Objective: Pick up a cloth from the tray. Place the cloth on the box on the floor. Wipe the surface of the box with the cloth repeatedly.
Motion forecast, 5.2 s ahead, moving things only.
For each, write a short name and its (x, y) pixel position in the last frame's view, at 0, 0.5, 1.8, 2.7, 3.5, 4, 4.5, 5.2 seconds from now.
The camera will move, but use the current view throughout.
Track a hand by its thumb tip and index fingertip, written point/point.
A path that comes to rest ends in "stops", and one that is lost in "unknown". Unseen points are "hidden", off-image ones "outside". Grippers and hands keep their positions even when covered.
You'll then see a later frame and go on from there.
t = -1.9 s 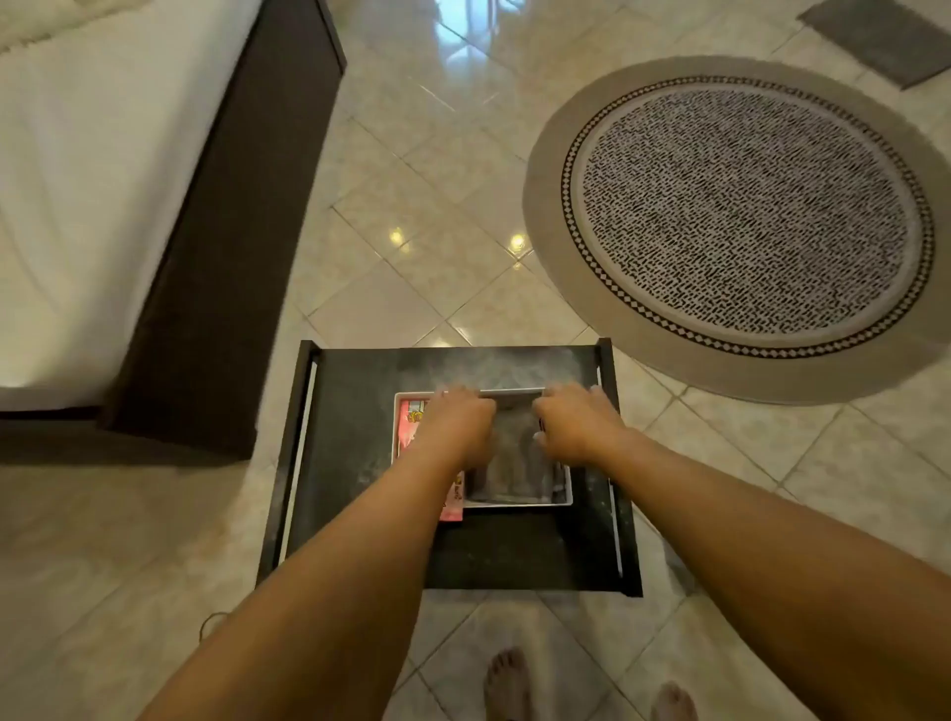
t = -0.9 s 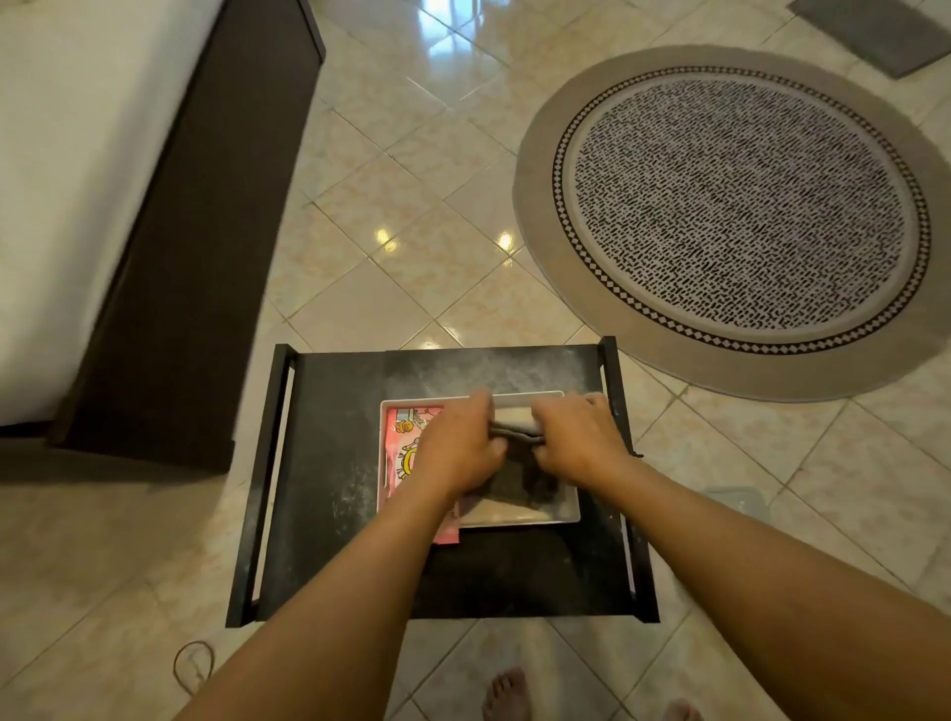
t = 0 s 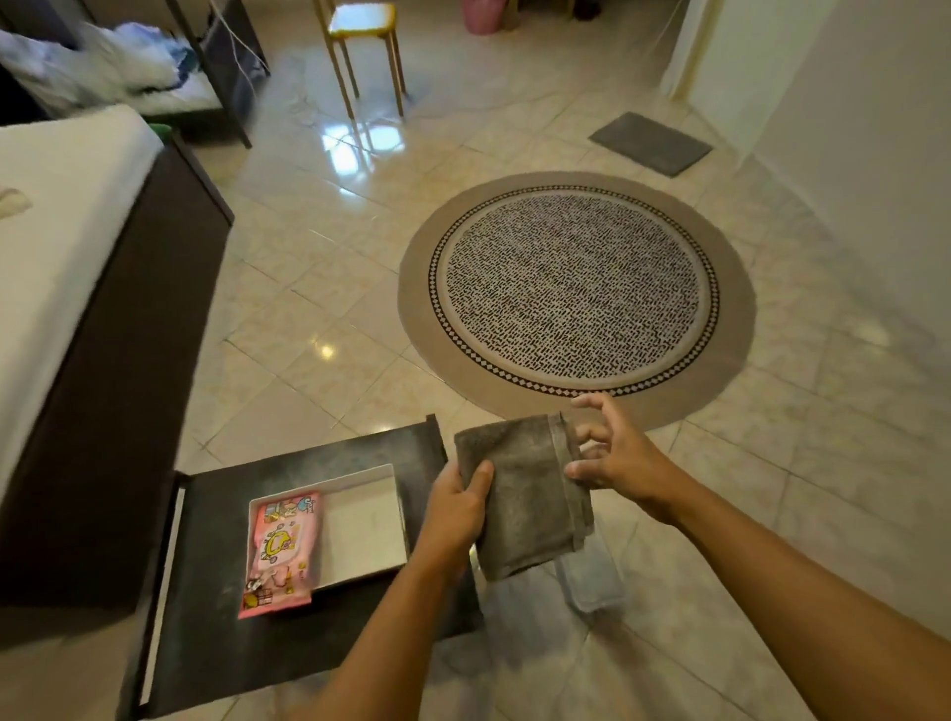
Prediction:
folded grey cloth: (523, 494) (600, 546) (576, 578) (567, 583) (572, 580) (568, 580) (571, 590) (567, 605)
small pale lidded plastic box: (591, 574) (591, 574) (591, 574) (586, 604) (583, 603) (586, 606) (584, 594) (579, 591)
left hand: (491, 457)/(495, 448) (569, 538)/(572, 532) (599, 590)/(598, 552) (596, 583)/(596, 550) (600, 580)/(595, 543) (584, 571)/(578, 538) (593, 582)/(594, 551) (589, 600)/(581, 565)
right hand: (570, 476)/(567, 411) (628, 529)/(619, 518) (611, 585)/(604, 540) (604, 573)/(591, 533) stops

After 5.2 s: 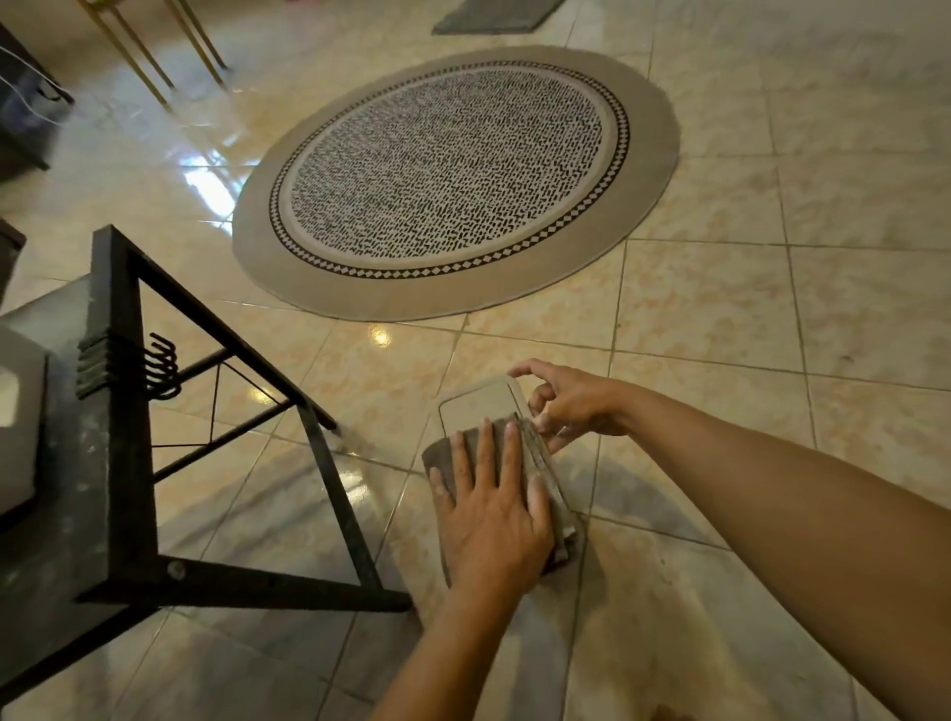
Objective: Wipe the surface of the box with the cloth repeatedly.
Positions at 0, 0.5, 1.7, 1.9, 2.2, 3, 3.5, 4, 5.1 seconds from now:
folded grey cloth: (493, 498) (491, 487) (472, 473) (487, 498) (480, 505) (476, 450) (483, 474) (482, 469) (475, 475)
small pale lidded plastic box: (511, 467) (506, 466) (505, 459) (503, 469) (499, 460) (500, 469) (497, 462) (496, 468) (490, 466)
left hand: (532, 474)/(500, 420) (539, 458)/(503, 406) (504, 446)/(463, 397) (538, 474)/(508, 420) (513, 474)/(486, 421) (511, 450)/(483, 399) (517, 456)/(489, 404) (519, 444)/(500, 392) (513, 458)/(490, 403)
right hand: (541, 429)/(507, 377) (540, 430)/(503, 379) (532, 425)/(502, 375) (538, 428)/(501, 377) (532, 428)/(498, 376) (531, 431)/(495, 376) (532, 430)/(497, 376) (532, 434)/(493, 379) (529, 436)/(487, 379)

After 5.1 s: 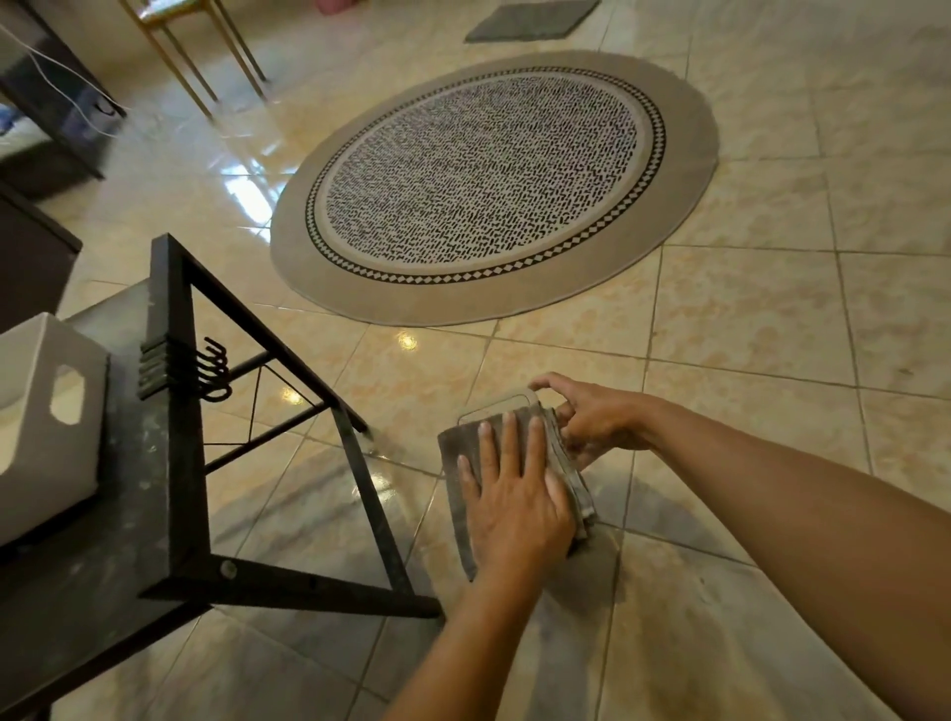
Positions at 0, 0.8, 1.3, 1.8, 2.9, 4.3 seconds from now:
folded grey cloth: (511, 485) (518, 507) (504, 485) (519, 508) (502, 475) (474, 463)
small pale lidded plastic box: (526, 476) (529, 479) (528, 485) (526, 481) (521, 480) (542, 450)
left hand: (551, 469)/(527, 412) (552, 491)/(524, 435) (535, 462)/(499, 410) (561, 504)/(525, 438) (534, 461)/(512, 409) (526, 448)/(509, 399)
right hand: (565, 446)/(522, 387) (559, 451)/(519, 388) (563, 445)/(522, 388) (563, 449)/(520, 393) (555, 443)/(516, 384) (572, 406)/(552, 374)

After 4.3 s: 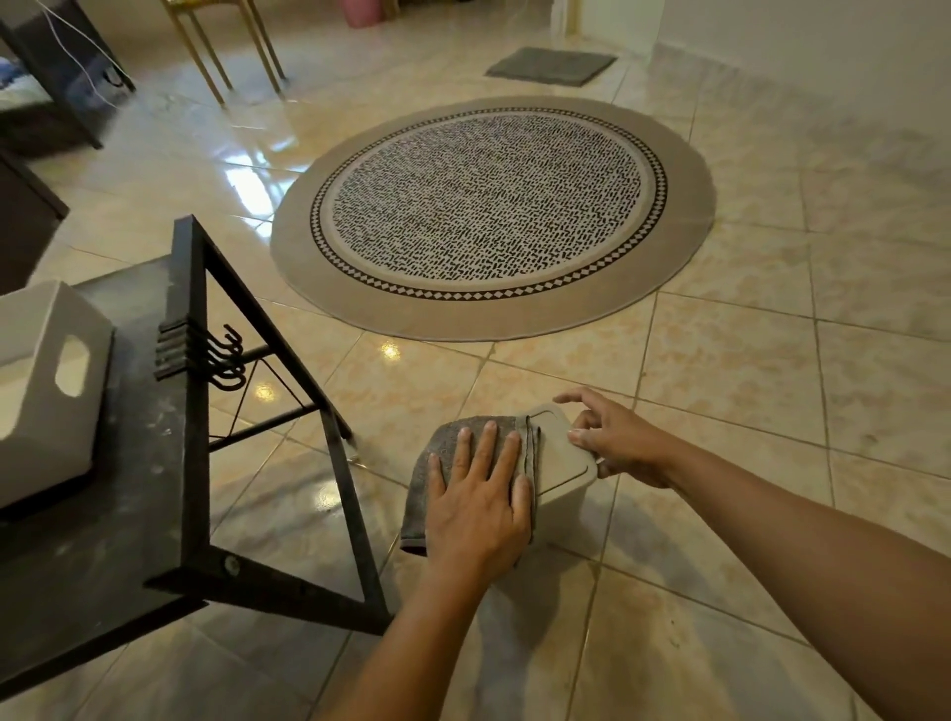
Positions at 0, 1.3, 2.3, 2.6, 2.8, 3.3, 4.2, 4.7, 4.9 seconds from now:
folded grey cloth: (470, 482) (488, 489) (457, 465) (501, 468) (453, 476) (474, 486) (449, 466) (458, 485) (483, 482)
small pale lidded plastic box: (535, 476) (502, 485) (503, 471) (475, 481) (496, 473) (476, 477) (479, 471) (481, 475) (463, 477)
left hand: (522, 472)/(510, 422) (536, 479)/(530, 427) (493, 442)/(474, 397) (542, 459)/(532, 407) (487, 456)/(467, 409) (513, 472)/(495, 421) (485, 447)/(465, 399) (499, 481)/(480, 425) (526, 483)/(507, 427)
right hand: (569, 435)/(551, 402) (566, 466)/(538, 414) (555, 463)/(532, 411) (560, 463)/(529, 411) (551, 461)/(526, 408) (547, 461)/(520, 410) (538, 460)/(516, 406) stops

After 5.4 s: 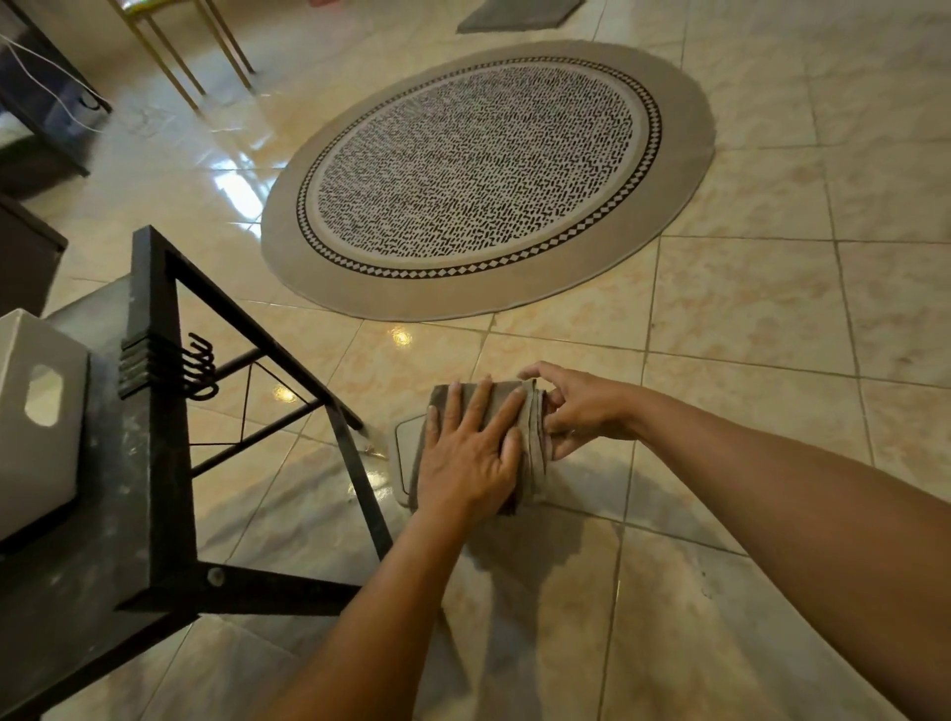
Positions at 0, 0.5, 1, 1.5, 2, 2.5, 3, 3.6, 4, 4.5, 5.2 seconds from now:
folded grey cloth: (478, 443) (470, 444) (481, 440) (482, 446) (447, 448) (465, 461) (479, 450) (469, 464) (463, 442) stops
small pale lidded plastic box: (468, 455) (470, 450) (465, 454) (464, 453) (480, 444) (466, 456) (459, 458) (455, 459) (452, 455) stops
left hand: (519, 429)/(516, 378) (509, 429)/(506, 378) (517, 419)/(512, 371) (518, 433)/(517, 383) (475, 418)/(451, 374) (506, 437)/(478, 389) (518, 437)/(494, 388) (504, 443)/(495, 392) (497, 417)/(490, 371) (488, 422)/(473, 374) (497, 424)/(480, 378)
right hand: (544, 429)/(515, 376) (541, 431)/(512, 381) (545, 430)/(508, 383) (538, 433)/(506, 385) (533, 428)/(505, 377) (533, 430)/(501, 379) (532, 434)/(499, 380) (531, 431)/(496, 379) (528, 432)/(491, 382) (523, 433)/(491, 378) (520, 434)/(489, 380)

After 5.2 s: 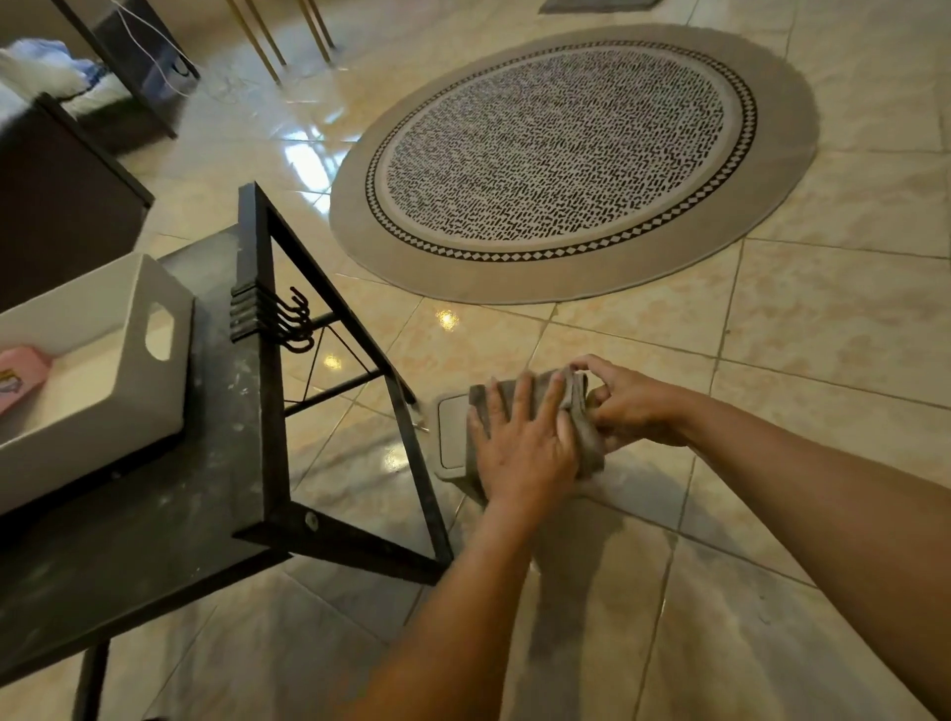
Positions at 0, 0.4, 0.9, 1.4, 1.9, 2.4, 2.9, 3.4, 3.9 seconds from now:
folded grey cloth: (533, 431) (497, 447) (513, 422) (521, 437) (517, 441) (522, 433) (527, 430) (515, 448) (504, 424)
small pale lidded plastic box: (508, 437) (525, 428) (555, 434) (542, 434) (555, 440) (552, 446) (541, 444) (532, 436) (536, 450)
left hand: (566, 413)/(552, 365) (531, 431)/(511, 383) (550, 411)/(551, 367) (563, 410)/(556, 364) (555, 411)/(542, 366) (565, 400)/(547, 354) (566, 419)/(552, 366) (558, 429)/(538, 378) (548, 394)/(521, 350)
right hand: (587, 426)/(558, 369) (588, 424)/(569, 369) (580, 383)/(559, 368) (589, 424)/(559, 366) (586, 421)/(555, 352) (589, 423)/(550, 352) (588, 426)/(550, 355) (584, 424)/(548, 351) (576, 424)/(543, 352)

